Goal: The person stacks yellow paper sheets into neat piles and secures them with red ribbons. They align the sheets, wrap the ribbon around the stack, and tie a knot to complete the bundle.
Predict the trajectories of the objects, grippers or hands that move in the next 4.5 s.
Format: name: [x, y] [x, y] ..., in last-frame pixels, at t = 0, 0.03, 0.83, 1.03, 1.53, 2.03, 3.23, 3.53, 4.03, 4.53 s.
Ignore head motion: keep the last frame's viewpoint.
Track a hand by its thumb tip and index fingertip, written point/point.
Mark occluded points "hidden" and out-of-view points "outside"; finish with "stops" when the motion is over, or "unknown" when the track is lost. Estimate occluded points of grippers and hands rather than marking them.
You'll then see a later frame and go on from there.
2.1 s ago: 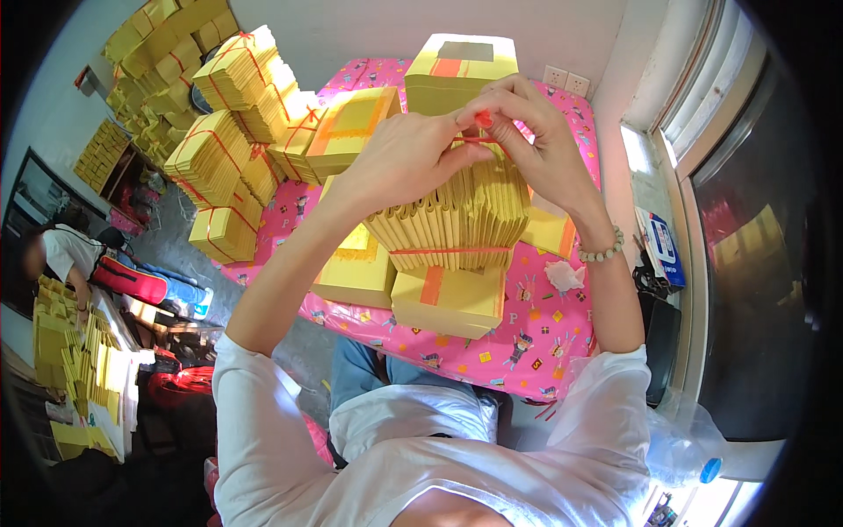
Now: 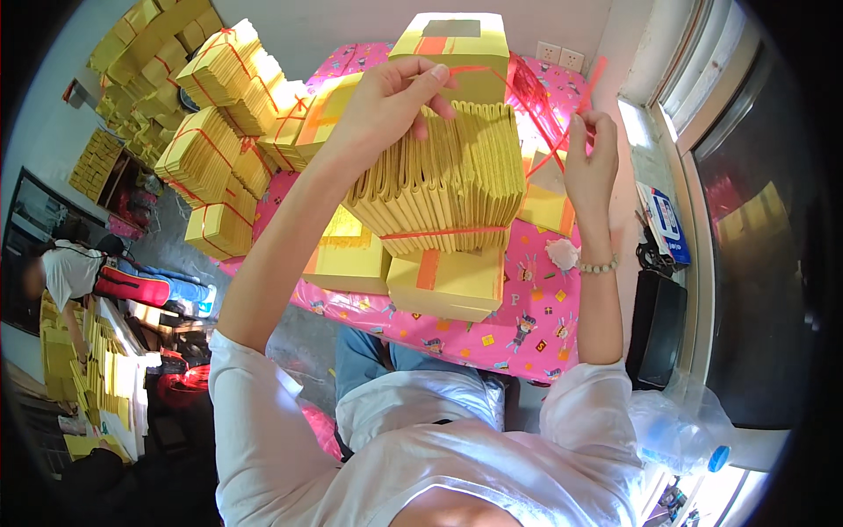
stack of folded yellow paper sheets: [441, 174] [441, 174] [447, 190] [449, 195] [451, 199] [454, 197] [453, 185] [451, 183] [454, 164] [455, 169]
red ribbon: [507, 86] [506, 86] [500, 122] [516, 133] [513, 137] [505, 139] [397, 129] [397, 125] [453, 118] [463, 117]
left hand: [449, 71]/[455, 90] [447, 69]/[454, 88] [500, 152]/[500, 116] [512, 163]/[508, 128] [517, 164]/[515, 131] [522, 161]/[509, 139] [544, 154]/[523, 133] [540, 143]/[520, 136] [335, 147]/[332, 133] [369, 178]/[378, 161]
right hand: [570, 117]/[578, 115] [573, 122]/[582, 120] [523, 128]/[510, 116] [534, 131]/[514, 115] [543, 136]/[520, 125] [459, 249]/[538, 176] [381, 229]/[537, 196] [385, 221]/[531, 190] [393, 214]/[536, 189] [554, 191]/[545, 174]

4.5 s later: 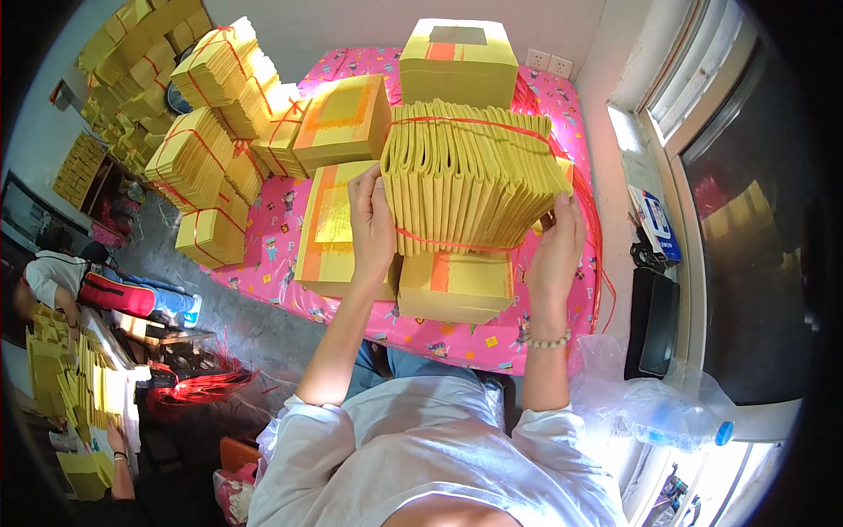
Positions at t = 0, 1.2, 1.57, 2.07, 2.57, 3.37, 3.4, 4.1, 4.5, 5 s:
stack of folded yellow paper sheets: [468, 174] [433, 98] [429, 92] [496, 82] [442, 147] [449, 171] [451, 169] [445, 140] [470, 80] [384, 95]
red ribbon: [474, 123] [461, 220] [453, 214] [489, 195] [440, 76] [383, 116] [384, 114] [435, 145] [433, 113] [328, 150]
left hand: [379, 182]/[386, 164] [318, 129]/[362, 98] [332, 121]/[373, 100] [376, 94]/[460, 89] [335, 169]/[409, 163] [350, 188]/[412, 193] [350, 188]/[412, 193] [344, 152]/[398, 150] [306, 7]/[344, 10] outside
right hand: [562, 196]/[550, 179] [490, 53]/[517, 23] [459, 59]/[499, 3] [547, 73]/[573, 2] [497, 193]/[506, 103] [521, 132]/[527, 155] [524, 128]/[534, 159] [490, 190]/[514, 120] [581, 125]/[557, 79] [505, 120]/[462, 70]

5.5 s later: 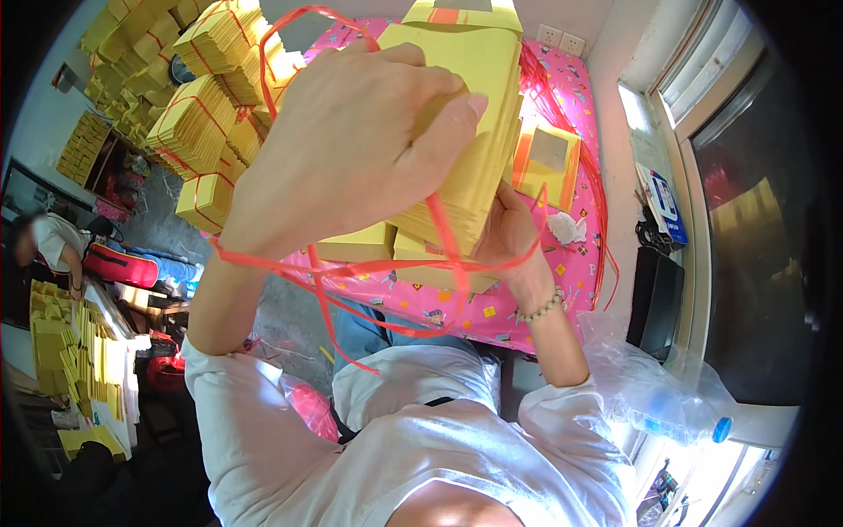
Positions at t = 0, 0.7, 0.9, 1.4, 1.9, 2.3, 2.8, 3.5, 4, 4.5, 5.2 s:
stack of folded yellow paper sheets: [461, 138] [468, 142] [474, 152] [464, 147] [460, 173] [463, 149] [470, 147] [465, 156] stops
red ribbon: [382, 266] [429, 256] [429, 268] [421, 268] [430, 238] [387, 190] [268, 435] [532, 146] [521, 136] [536, 116] [543, 106]
left hand: [466, 115]/[439, 91] [485, 121]/[464, 88] [497, 138]/[477, 106] [486, 140]/[469, 106] [495, 144]/[478, 108] [312, 122]/[301, 130] [145, 89]/[175, 130] [570, 45]/[567, 60] [546, 57]/[548, 49] [507, 63]/[478, 86] [538, 164]/[499, 140]
right hand: [494, 174]/[454, 163] [510, 171]/[475, 169] [514, 170]/[479, 172] [509, 168]/[484, 191] [505, 108]/[498, 99] [501, 107]/[496, 103] [506, 110]/[501, 106] [531, 69]/[486, 94] [528, 91]/[496, 115] [534, 80]/[521, 119] [569, 58]/[534, 72]

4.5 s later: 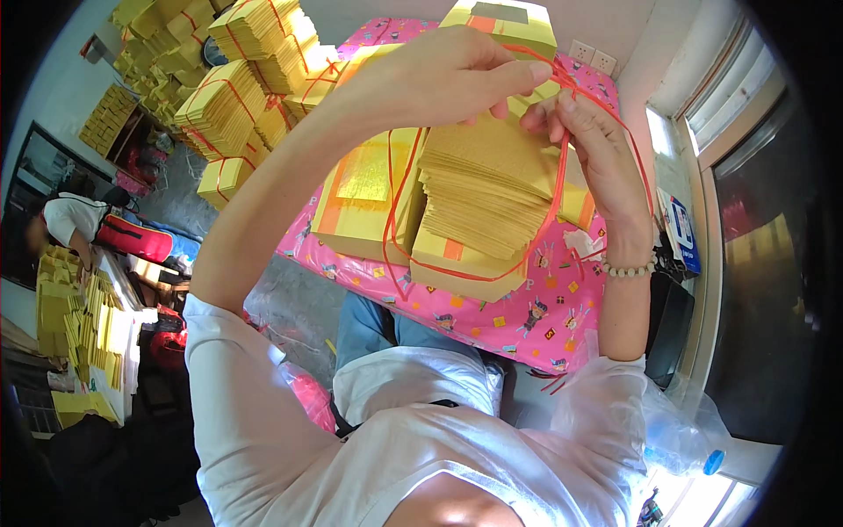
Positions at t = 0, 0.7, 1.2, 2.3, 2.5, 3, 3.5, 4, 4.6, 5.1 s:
stack of folded yellow paper sheets: [487, 174] [487, 174] [493, 172] [498, 163] [494, 163] [496, 152] [494, 150] [490, 149] [467, 155] [467, 155]
red ribbon: [564, 132] [571, 122] [529, 80] [542, 117] [535, 122] [488, 112] [491, 107] [498, 120] [480, 120] [479, 118]
left hand: [539, 78]/[509, 97] [562, 179]/[525, 152] [537, 111]/[514, 151] [532, 111]/[520, 135] [529, 110]/[519, 132] [423, 98]/[411, 112] [391, 74]/[423, 78] [413, 113]/[431, 130] [393, 134]/[403, 136] [415, 128]/[426, 135]
right hand: [564, 97]/[549, 133] [599, 78]/[564, 88] [572, 85]/[539, 81] [566, 126]/[565, 119] [552, 136]/[549, 127] [552, 139]/[548, 130] [551, 137]/[549, 128] [590, 144]/[570, 128] [542, 197]/[526, 207] [539, 192]/[527, 204]

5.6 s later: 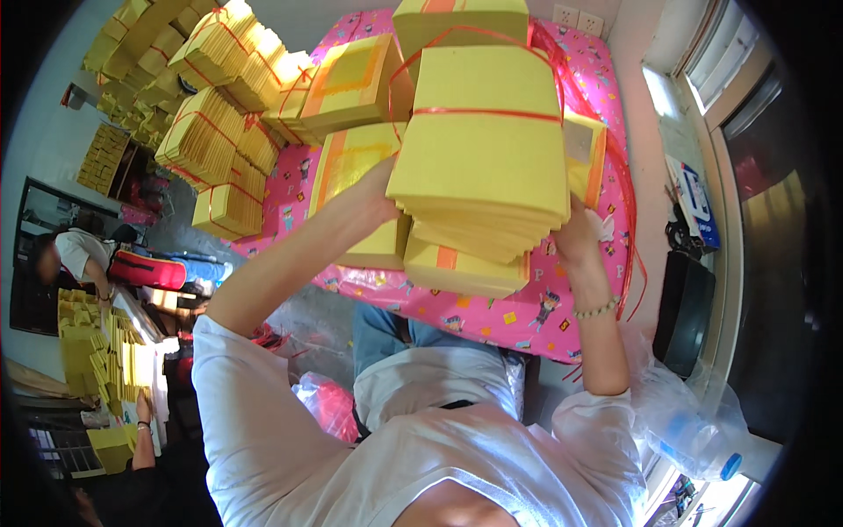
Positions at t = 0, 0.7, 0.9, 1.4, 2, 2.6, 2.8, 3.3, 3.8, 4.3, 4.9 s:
stack of folded yellow paper sheets: [482, 148] [516, 130] [485, 146] [475, 174] [473, 191] [462, 195] [459, 192] [468, 193] [464, 185] stops
red ribbon: [485, 113] [402, 179] [396, 191] [401, 200] [442, 104] [464, 110] [445, 146] [447, 68] [473, 59] [440, 52] [439, 72]
left hand: [431, 139]/[445, 149] [387, 39]/[428, 35] [391, 75]/[428, 81] [413, 98]/[426, 114] [463, 135]/[477, 109] [474, 119]/[467, 120] [478, 118]/[470, 118] [478, 115]/[472, 111] [482, 116]/[473, 116] [488, 118]/[484, 89] [487, 86]/[478, 121]
right hand: [548, 176]/[530, 184] [584, 84]/[561, 85] [561, 69]/[538, 73] [515, 85]/[497, 77] [474, 114]/[456, 95] [538, 181]/[530, 160] [556, 300]/[546, 281] outside [512, 23]/[512, 38] [442, 74]/[436, 65] outside

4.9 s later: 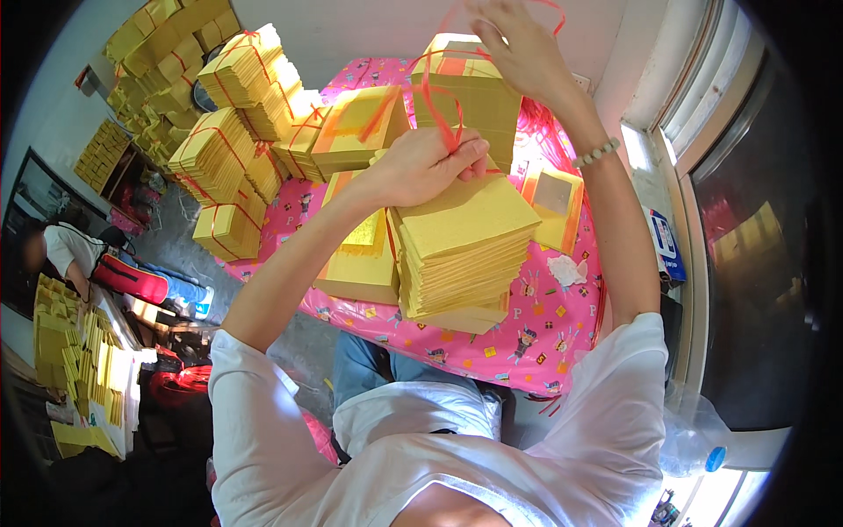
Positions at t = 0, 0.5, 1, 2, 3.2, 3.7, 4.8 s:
stack of folded yellow paper sheets: [464, 227] [461, 229] [463, 220] [461, 218] [456, 226] [452, 234] [437, 223]
red ribbon: [445, 129] [441, 131] [460, 165] [459, 168] [441, 192] [444, 190] [432, 173]
left hand: [484, 145]/[473, 173] [473, 147]/[473, 170] [446, 156]/[439, 165] [436, 170]/[429, 170] [420, 179]/[414, 179] [421, 172]/[416, 170] [390, 136]/[388, 147]
right hand: [476, 25]/[475, 20] [482, 109]/[482, 117] [510, 145]/[506, 155] [494, 165]/[494, 164] [525, 324]/[528, 315] [505, 355]/[487, 354] [472, 317]/[461, 315]

